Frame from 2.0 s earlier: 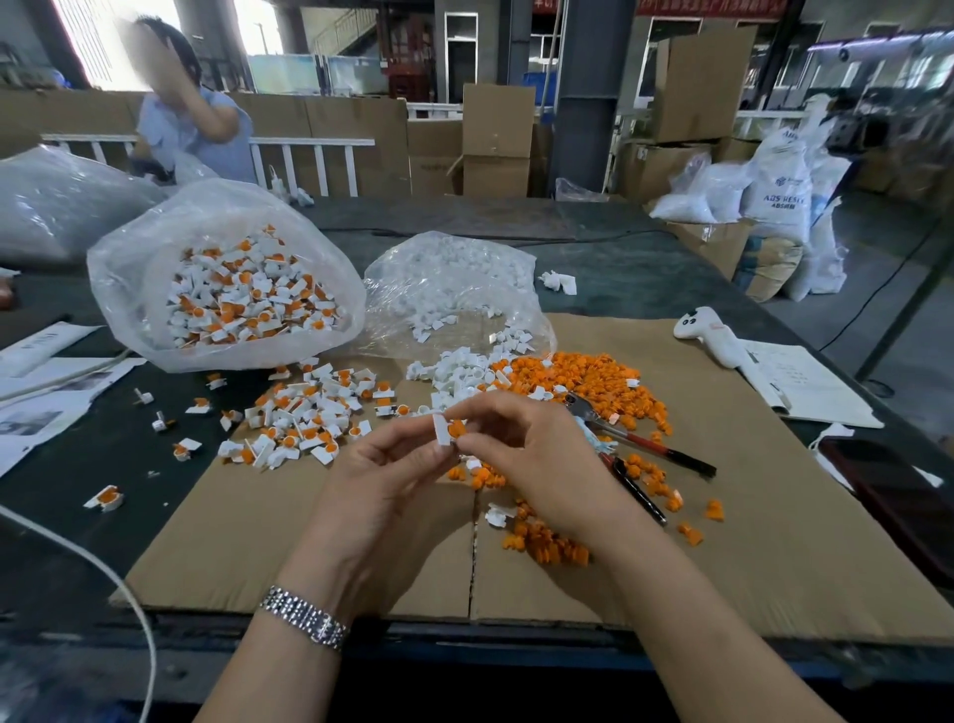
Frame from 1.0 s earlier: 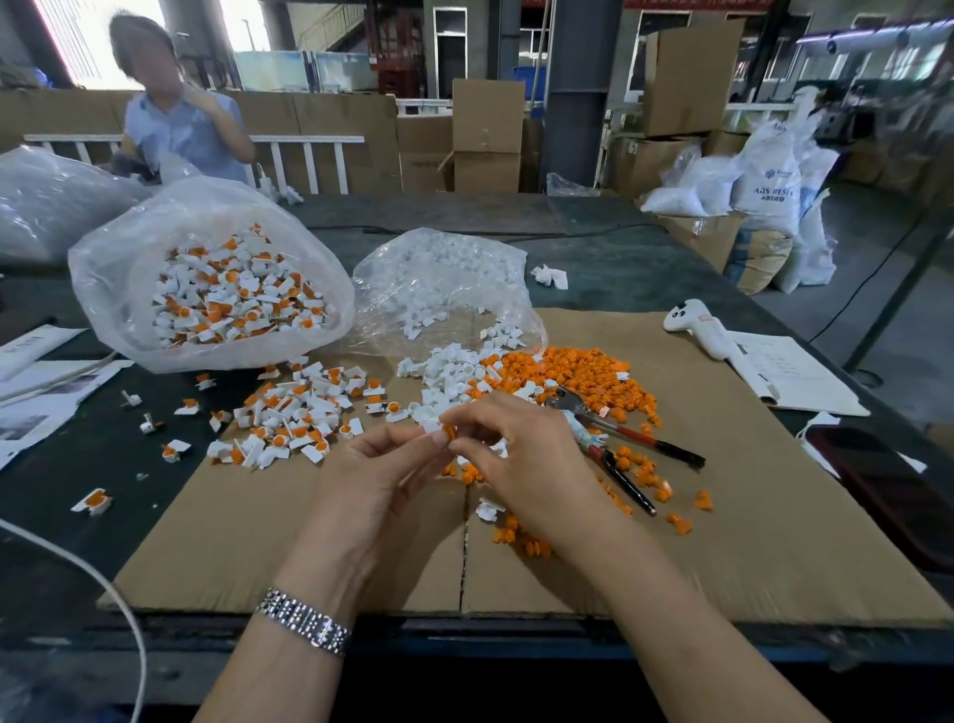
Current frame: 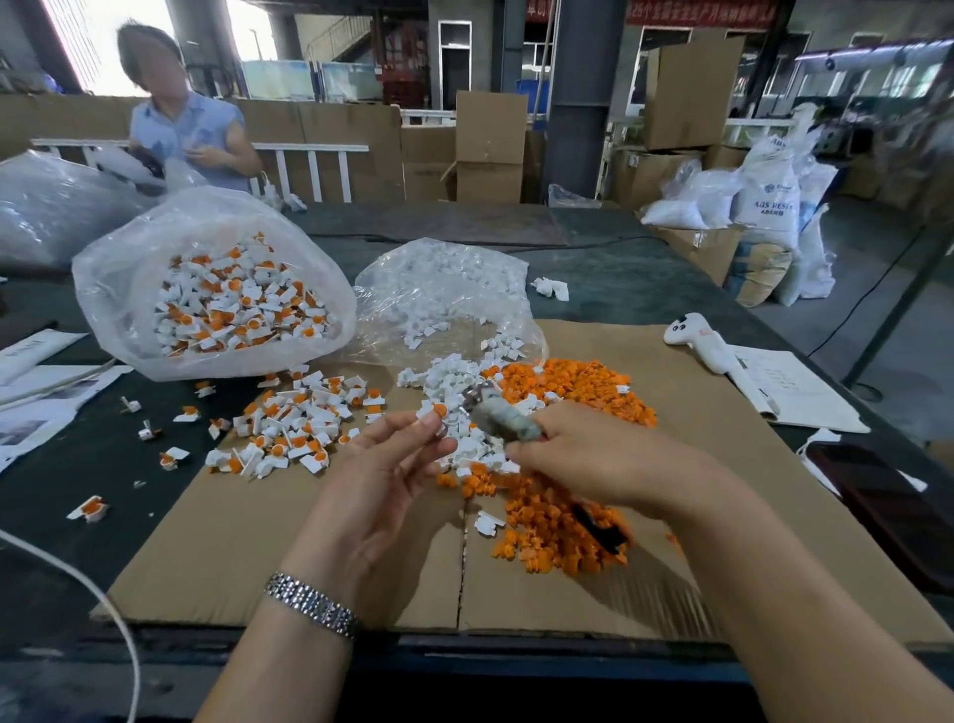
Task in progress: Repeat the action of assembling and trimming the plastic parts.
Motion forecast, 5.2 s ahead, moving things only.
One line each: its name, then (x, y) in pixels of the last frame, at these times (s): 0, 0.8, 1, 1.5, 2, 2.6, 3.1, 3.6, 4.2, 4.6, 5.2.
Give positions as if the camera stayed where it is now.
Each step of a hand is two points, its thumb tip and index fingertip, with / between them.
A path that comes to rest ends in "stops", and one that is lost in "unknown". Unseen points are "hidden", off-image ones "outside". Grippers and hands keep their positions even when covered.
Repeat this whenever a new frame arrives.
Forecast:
pliers with taped handle: (507, 420) (480, 443) (481, 444) (552, 422) (560, 430) (602, 435) stops
white and orange plastic part: (434, 410) (434, 424) (437, 429) (364, 432) hidden hidden hidden hidden hidden hidden hidden
white plastic clip: hidden hidden hidden hidden hidden hidden (425, 434) (449, 439) (445, 433) (452, 438) (443, 433)
left hand: (436, 422)/(431, 417) (436, 438)/(426, 439) (443, 443)/(437, 446) (365, 430)/(366, 433) (420, 449)/(416, 428) (425, 443)/(425, 449) (425, 437)/(425, 447) (458, 435)/(454, 439) (444, 446)/(446, 426) (448, 443)/(446, 420) (448, 438)/(447, 417)
right hand: (507, 448)/(534, 475) (453, 458)/(493, 490) (457, 461)/(501, 493) (538, 433)/(577, 430) (539, 440)/(577, 416) (533, 464)/(528, 465) (519, 435)/(510, 437) (462, 425)/(460, 428) (457, 422)/(455, 427) stops

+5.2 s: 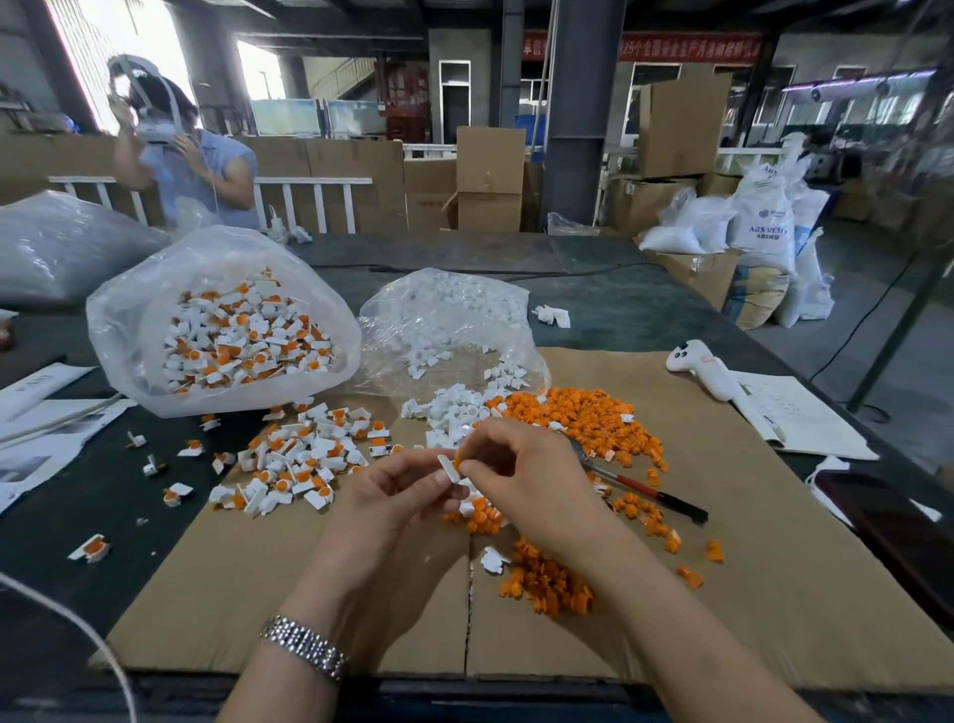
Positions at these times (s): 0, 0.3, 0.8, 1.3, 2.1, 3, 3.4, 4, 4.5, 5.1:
pliers with taped handle: (599, 474) (599, 474) (599, 474) (599, 474) (599, 474) (578, 475) (574, 424) (473, 481) (468, 496) (574, 462)
white plastic clip: (449, 468) (443, 464) (456, 473) (454, 467) (451, 475) (446, 471) (446, 456) (430, 443) (431, 443) hidden
orange plastic insert: (458, 465) (456, 457) (465, 467) (463, 457) (464, 472) (455, 470) (455, 454) (441, 447) (440, 449) hidden
left hand: (454, 474)/(452, 451) (444, 471)/(445, 448) (455, 479)/(452, 457) (453, 479)/(457, 461) (450, 471)/(457, 470) (451, 482)/(442, 471) (449, 458)/(445, 455) (437, 453)/(434, 452) (433, 456)/(431, 456) (401, 475)/(407, 458)
right hand: (466, 461)/(458, 461) (459, 462)/(453, 449) (471, 458)/(466, 458) (471, 450)/(469, 452) (465, 479)/(460, 458) (574, 496)/(613, 486) (574, 452)/(587, 475) (466, 487)/(492, 537) (458, 495)/(482, 538) (564, 469)/(610, 460)

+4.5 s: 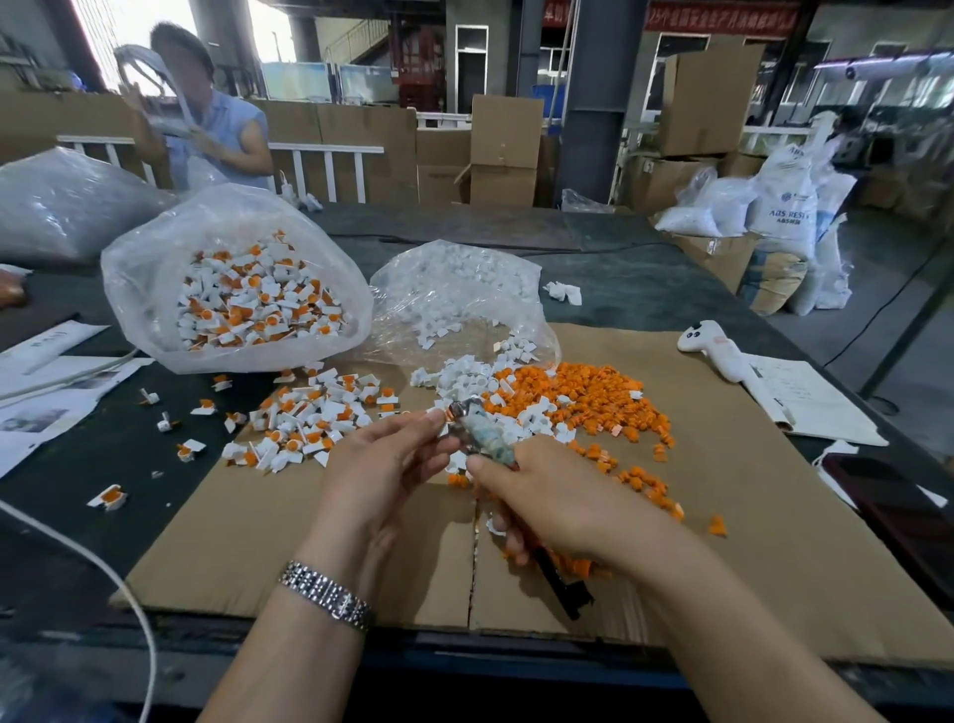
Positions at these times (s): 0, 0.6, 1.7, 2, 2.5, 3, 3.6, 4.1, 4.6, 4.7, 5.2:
pliers with taped handle: (490, 438) (586, 428) (640, 449) (640, 449) (640, 449) (640, 449) (640, 449) (640, 449) (640, 449) (640, 449) (585, 432)
white plastic clip: hidden (428, 443) (454, 443) (461, 446) (465, 447) (465, 438) (462, 445) (465, 438) (458, 433) stops
orange plastic insert: hidden hidden hidden hidden (485, 424) (478, 443) (477, 443) (478, 436) (470, 436) stops
left hand: (443, 420)/(440, 420) (410, 439)/(417, 424) (448, 447)/(451, 436) (454, 458)/(462, 446) (461, 460)/(462, 440) (469, 470)/(467, 439) (470, 464)/(472, 439) (465, 444)/(466, 431) (469, 447)/(460, 440) (467, 444)/(458, 437) (460, 441)/(450, 432)
right hand: (468, 458)/(490, 501) (571, 441)/(618, 434) (545, 457)/(545, 468) (529, 432)/(528, 434) (488, 428)/(496, 427) (485, 433)/(474, 432) (487, 449)/(464, 426) (484, 439)/(471, 422) (474, 442)/(460, 419) (477, 441)/(466, 412) (582, 449)/(609, 445)

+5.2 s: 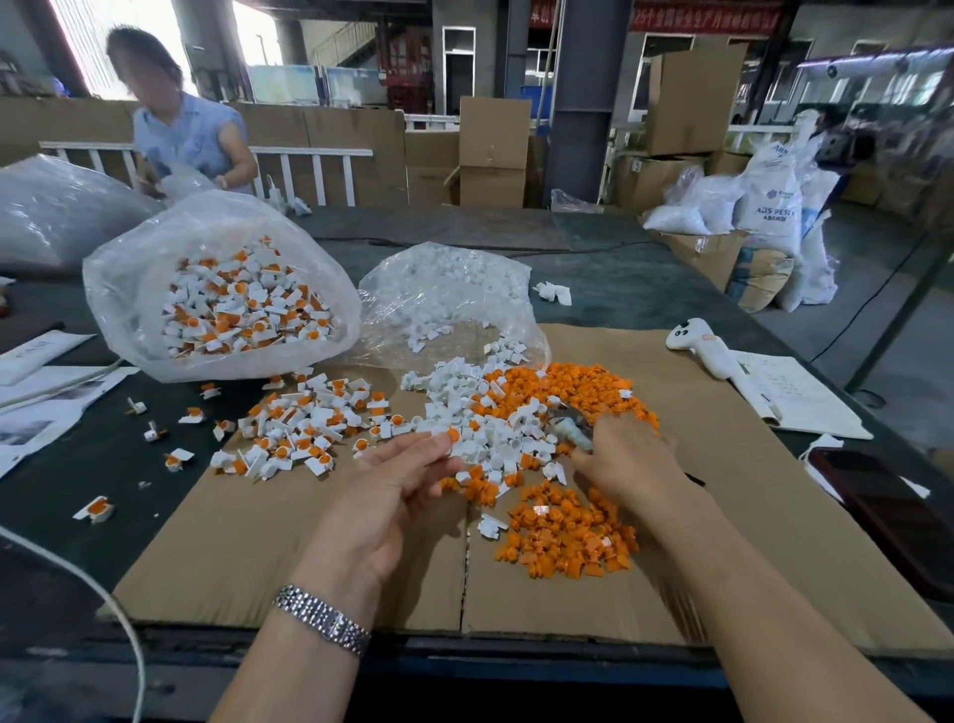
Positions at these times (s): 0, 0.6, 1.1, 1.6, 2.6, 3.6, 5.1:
pliers with taped handle: (574, 432) (481, 431) (474, 445) (582, 423) (598, 441) stops
white plastic clip: (443, 435) (429, 410) (432, 417) hidden hidden hidden hidden
orange plastic insert: (453, 435) (441, 413) (441, 421) hidden hidden hidden hidden
left hand: (450, 444)/(440, 435) (441, 419)/(432, 415) (439, 430)/(430, 427) (362, 428)/(347, 412) (436, 461)/(438, 451) (444, 468)/(444, 455) (450, 463)/(449, 442)
right hand: (573, 449)/(599, 445) (470, 452)/(492, 486) (448, 459)/(478, 489) (568, 437)/(606, 426) (473, 490)/(480, 482) (462, 440)/(459, 445) (465, 454)/(458, 432)

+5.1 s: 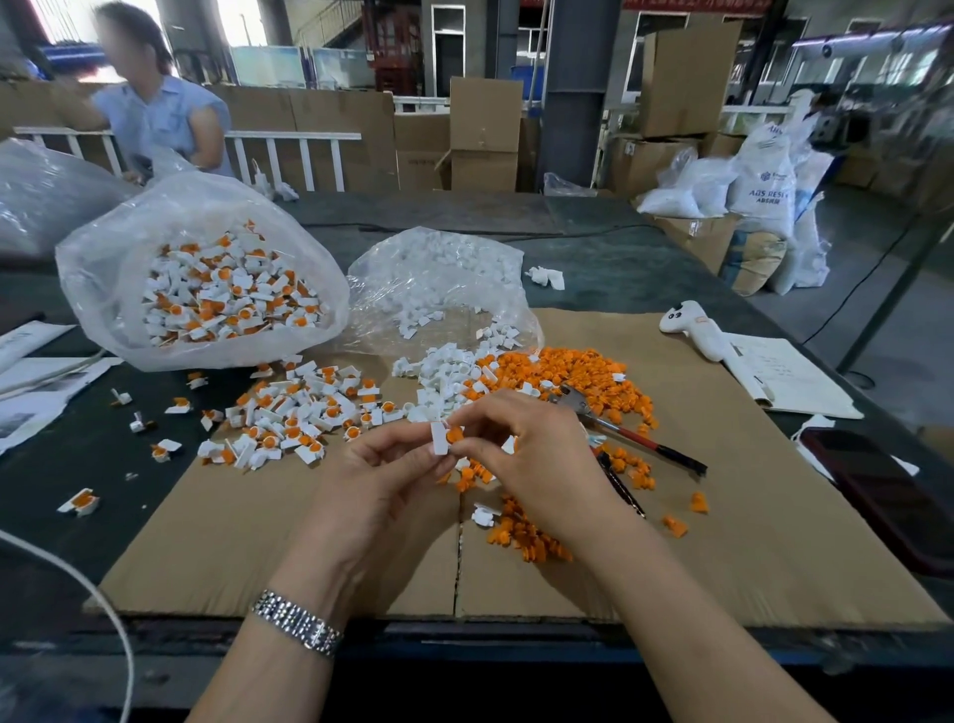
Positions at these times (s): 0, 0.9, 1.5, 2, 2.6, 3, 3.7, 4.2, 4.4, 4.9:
pliers with taped handle: (596, 425) (596, 425) (576, 407) (480, 414) (462, 434) (530, 403) (573, 421) (592, 429) stops
white plastic clip: (438, 437) (445, 441) (427, 423) (425, 396) (416, 414) (345, 408) hidden hidden hidden hidden
orange plastic insert: (453, 435) (454, 441) (437, 423) (436, 402) (427, 417) hidden hidden hidden hidden hidden
white plastic clip: hidden hidden hidden hidden hidden hidden hidden (413, 433) (407, 431) (430, 440)
left hand: (442, 449)/(440, 428) (450, 447)/(445, 442) (436, 431)/(432, 427) (435, 408)/(431, 407) (423, 422)/(413, 420) (354, 415)/(342, 403) (431, 421)/(432, 413) (415, 441)/(416, 422) (408, 447)/(406, 422) (416, 446)/(428, 433)
right hand: (456, 439)/(448, 417) (451, 450)/(457, 417) (577, 425)/(598, 432) (493, 443)/(489, 469) (441, 451)/(478, 481) (509, 414)/(543, 441) (557, 429)/(600, 415) (430, 456)/(441, 442) (436, 454)/(442, 445) (455, 430)/(445, 428)

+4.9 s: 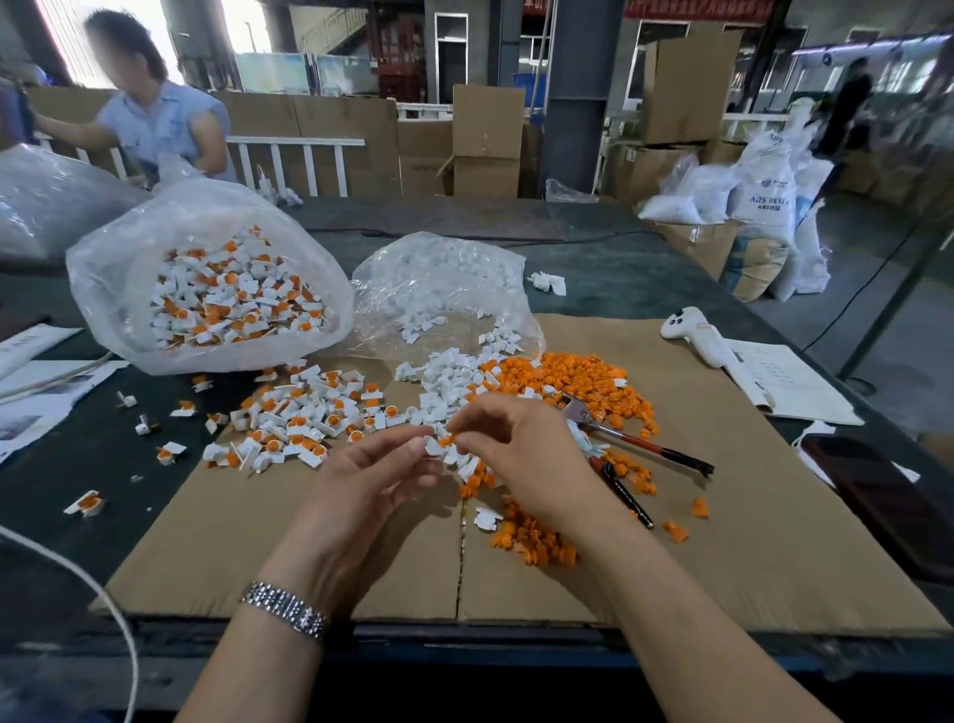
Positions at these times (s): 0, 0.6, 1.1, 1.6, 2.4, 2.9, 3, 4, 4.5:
pliers with taped handle: (592, 434) (592, 434) (592, 434) (592, 434) (592, 434) (576, 428) (577, 426) (471, 444) (579, 402)
white plastic clip: (434, 444) (449, 453) (438, 440) (440, 435) (438, 445) (435, 444) (434, 440) (422, 421) (294, 428)
orange plastic insert: hidden hidden (453, 443) (453, 436) (451, 451) (446, 449) (445, 445) (433, 426) hidden
left hand: (420, 450)/(431, 437) (444, 461)/(458, 440) (435, 454)/(447, 433) (438, 449)/(440, 432) (446, 457)/(445, 449) (445, 456)/(437, 445) (442, 451)/(437, 442) (430, 431)/(423, 427) (311, 420)/(292, 392)
right hand: (458, 434)/(448, 432) (463, 439)/(448, 438) (461, 448)/(444, 430) (460, 442)/(445, 421) (451, 456)/(438, 437) (582, 454)/(606, 437) (580, 450)/(606, 442) (448, 464)/(485, 492) (565, 415)/(604, 416)

